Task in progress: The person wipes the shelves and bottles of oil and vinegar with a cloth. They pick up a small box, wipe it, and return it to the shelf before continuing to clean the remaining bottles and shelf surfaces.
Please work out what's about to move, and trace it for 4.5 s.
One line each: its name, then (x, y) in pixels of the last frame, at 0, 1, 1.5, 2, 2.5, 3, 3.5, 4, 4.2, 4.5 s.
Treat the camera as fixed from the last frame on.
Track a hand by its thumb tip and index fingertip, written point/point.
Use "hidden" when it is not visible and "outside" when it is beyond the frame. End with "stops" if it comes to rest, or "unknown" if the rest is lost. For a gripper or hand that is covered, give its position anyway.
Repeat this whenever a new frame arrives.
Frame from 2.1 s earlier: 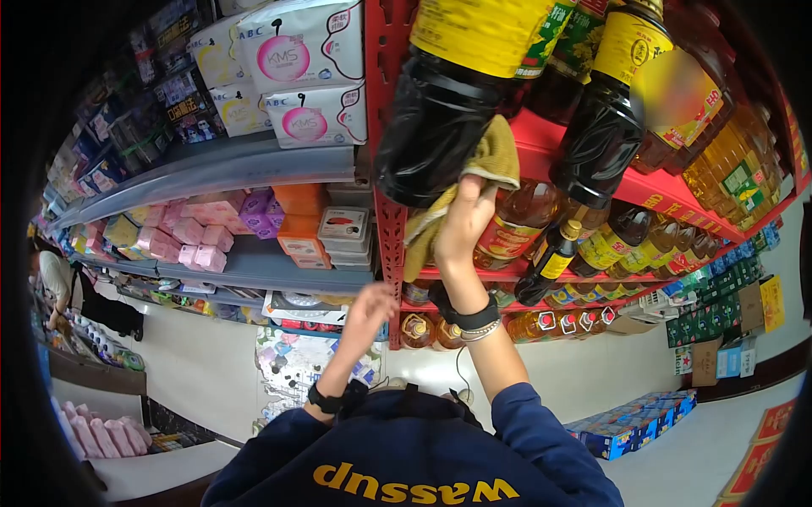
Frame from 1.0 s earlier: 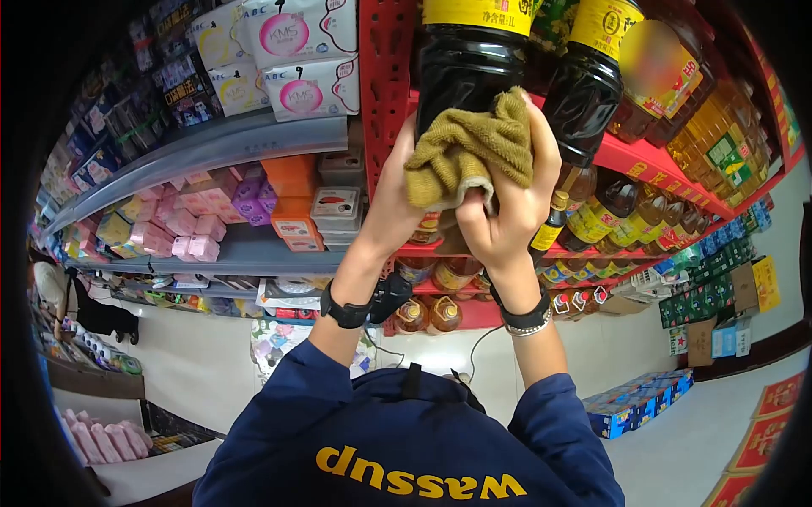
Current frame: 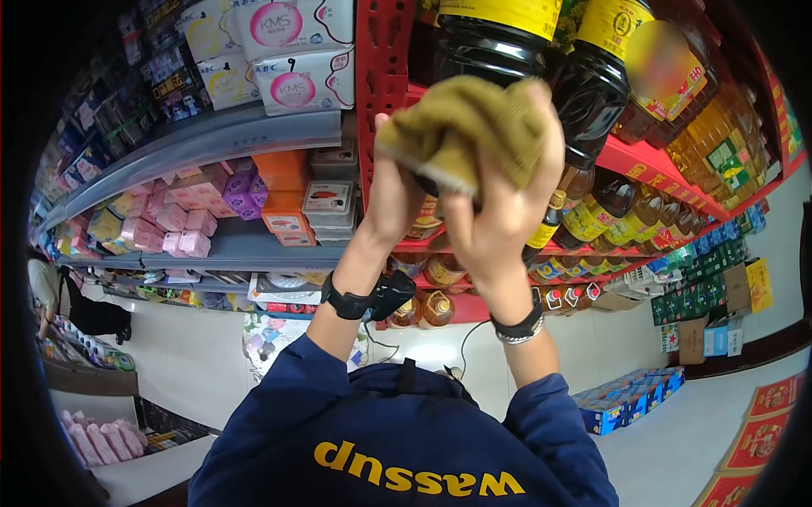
olive-green cleaning cloth: (463, 129) (431, 207) (594, 70) (584, 183) (567, 180) (626, 157) (621, 158) (660, 155) (651, 150) (663, 164)
large dark vinegar bottle with yellow label: (492, 41) (478, 51) (469, 49) (469, 47) (465, 48) (427, 43) (354, 53) (367, 61) (354, 63) (347, 62)
left hand: (372, 117)/(440, 100) (384, 97)/(435, 93) (409, 105)/(425, 93) (405, 107)/(424, 93) (404, 111)/(424, 94) (377, 110)/(400, 92) (332, 138)/(335, 115) (332, 142)/(344, 119) (326, 150)/(335, 124) (330, 149)/(334, 122)
right hand: (459, 171)/(479, 121) (428, 231)/(425, 207) (583, 96)/(598, 63) (573, 193)/(591, 169) (552, 194)/(580, 169) (619, 170)/(622, 160) (610, 158)/(631, 149) (661, 162)/(658, 158) (649, 152)/(645, 150) (673, 163)/(669, 166)

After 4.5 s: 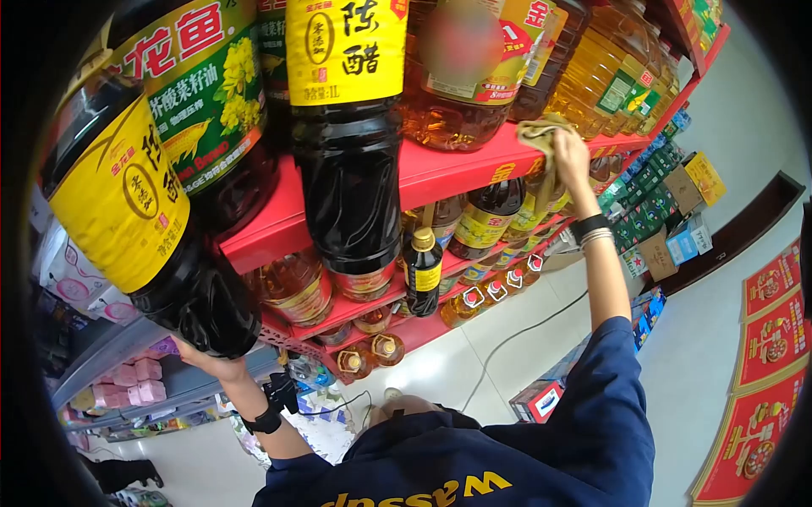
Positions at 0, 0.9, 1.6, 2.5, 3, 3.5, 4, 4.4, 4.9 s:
olive-green cleaning cloth: (543, 137) (541, 149) (368, 191) (397, 180) (372, 261) (393, 182) (361, 200) (493, 169) (482, 235)
large dark vinegar bottle with yellow label: (146, 241) (144, 224) (147, 214) (169, 210) (159, 219) (180, 213) (165, 225) (169, 228) (176, 241)
large dark vinegar bottle with yellow label: (348, 117) (348, 117) (348, 117) (293, 122) (315, 119) (309, 116) (291, 123) (370, 112) (370, 112)
left hand: (174, 338)/(169, 299) (171, 334)/(166, 293) (181, 330)/(167, 286) (176, 321)/(189, 276) (172, 320)/(179, 276) (173, 320)/(186, 276) (185, 348)/(169, 284) (180, 353)/(171, 285) (185, 362)/(164, 283)
right hand: (556, 132)/(552, 135) (542, 154)/(544, 139) (350, 235)/(359, 218) (330, 198)/(337, 192) (345, 192)/(362, 184) (346, 207)/(355, 194) (320, 229)/(334, 213) (497, 166)/(507, 152) (485, 254)/(480, 239)

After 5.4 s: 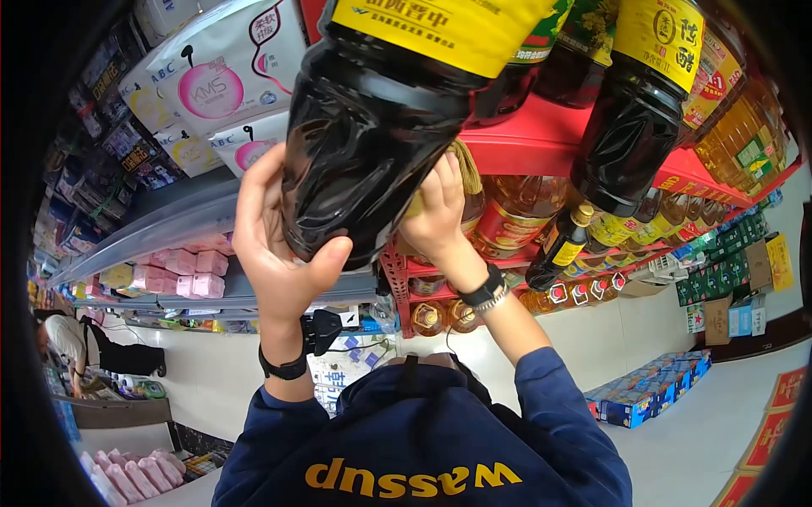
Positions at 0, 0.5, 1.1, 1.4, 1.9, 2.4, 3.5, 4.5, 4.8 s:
olive-green cleaning cloth: (459, 171) (519, 181) (508, 184) (541, 193) (640, 188) (592, 169) (623, 178) (680, 178) (703, 175)
large dark vinegar bottle with yellow label: (396, 86) (383, 83) (417, 81) (427, 78) (403, 80) (472, 69) stops
large dark vinegar bottle with yellow label: (642, 91) (642, 91) (642, 91) (642, 91) (642, 91) (587, 73) (595, 75) (631, 79) (631, 81)
left hand: (349, 237)/(287, 142) (339, 228)/(283, 135) (377, 227)/(335, 142) (386, 229)/(357, 142) (404, 210)/(365, 164) (594, 193)/(594, 140) (592, 185)/(604, 163) (625, 186)/(645, 169) (623, 202)/(647, 172)
right hand: (391, 194)/(401, 155) (513, 177)/(539, 153) (498, 194)/(506, 171) (549, 198)/(552, 177) (608, 187)/(633, 172) (552, 188)/(561, 163) (612, 172)/(632, 157) (686, 163)/(687, 158) (702, 177)/(704, 173)

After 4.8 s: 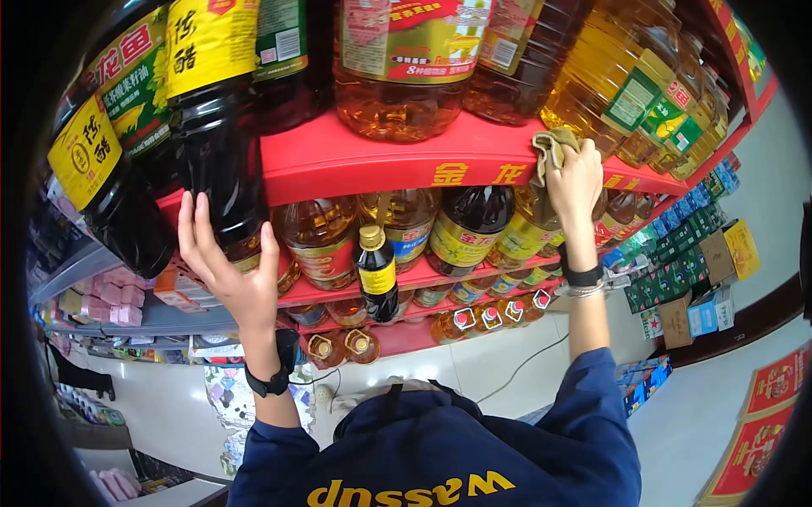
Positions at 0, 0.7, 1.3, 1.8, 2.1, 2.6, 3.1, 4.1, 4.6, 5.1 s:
olive-green cleaning cloth: (553, 152) (535, 189) (416, 185) (602, 190) (558, 229) (437, 321) (343, 339) (258, 358) (226, 356) (203, 342)
large dark vinegar bottle with yellow label: (213, 101) (219, 170) stops
left hand: (259, 223)/(201, 193) (277, 308)/(271, 294) (330, 314)/(334, 305) (335, 317)/(339, 305) (301, 359)/(304, 353) outside/(227, 497) (172, 506)/(183, 492) (218, 390)/(219, 388) (217, 366)/(214, 353) (191, 341)/(191, 337)
right hand: (548, 154)/(556, 149) (536, 183)/(550, 184) (378, 198)/(402, 169) (595, 178)/(609, 175) (579, 226)/(577, 212) (456, 303)/(452, 295) (355, 318)/(356, 315) (252, 359)/(254, 350) (228, 355)/(227, 349) (208, 347)/(212, 336)

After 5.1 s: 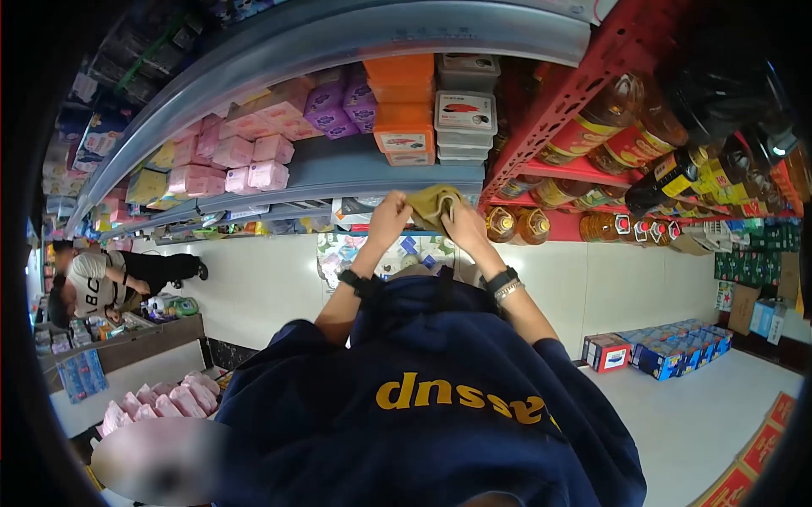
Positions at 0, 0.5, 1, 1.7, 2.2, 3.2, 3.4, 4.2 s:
olive-green cleaning cloth: (433, 207) (409, 198) (406, 190) (408, 197) (425, 185) (370, 243) (326, 221) (318, 153)
left hand: (410, 205)/(406, 199) (390, 205)/(388, 182) (387, 205)/(386, 181) (389, 209)/(391, 196) (380, 211)/(380, 197) (366, 248)/(365, 237) (309, 205)/(316, 194) (334, 160)/(315, 142)
right hand: (444, 214)/(449, 199) (409, 197)/(415, 181) (405, 193)/(415, 183) (411, 192)/(420, 182) (418, 190)/(430, 180) (390, 258)/(387, 244) (387, 252)/(379, 240) (406, 245)/(400, 235)

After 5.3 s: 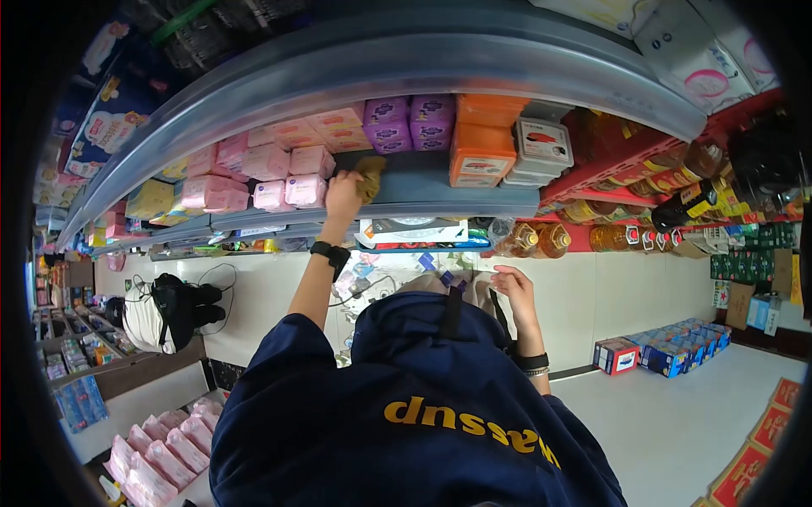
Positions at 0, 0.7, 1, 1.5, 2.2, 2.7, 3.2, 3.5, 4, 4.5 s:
olive-green cleaning cloth: (365, 177) (409, 197) (432, 244) (468, 317) (633, 107) (496, 78) (392, 75) (396, 64) (624, 104) (694, 140)
left hand: (360, 195)/(365, 181) (397, 204)/(404, 187) (400, 230)/(416, 215) (456, 311)/(463, 294) (307, 192)/(287, 154) (272, 129)/(243, 84) (263, 120)/(239, 77) (265, 127)/(238, 81) (275, 124)/(246, 81) (271, 126)/(240, 85)
right hand: (506, 274)/(496, 268) (532, 279)/(523, 275) (487, 277)/(487, 253) (475, 299)/(477, 282) (614, 129)/(680, 95) (444, 125)/(401, 77) (310, 147)/(263, 116) (344, 107)/(315, 47) (642, 128)/(657, 81) (666, 157)/(741, 134)

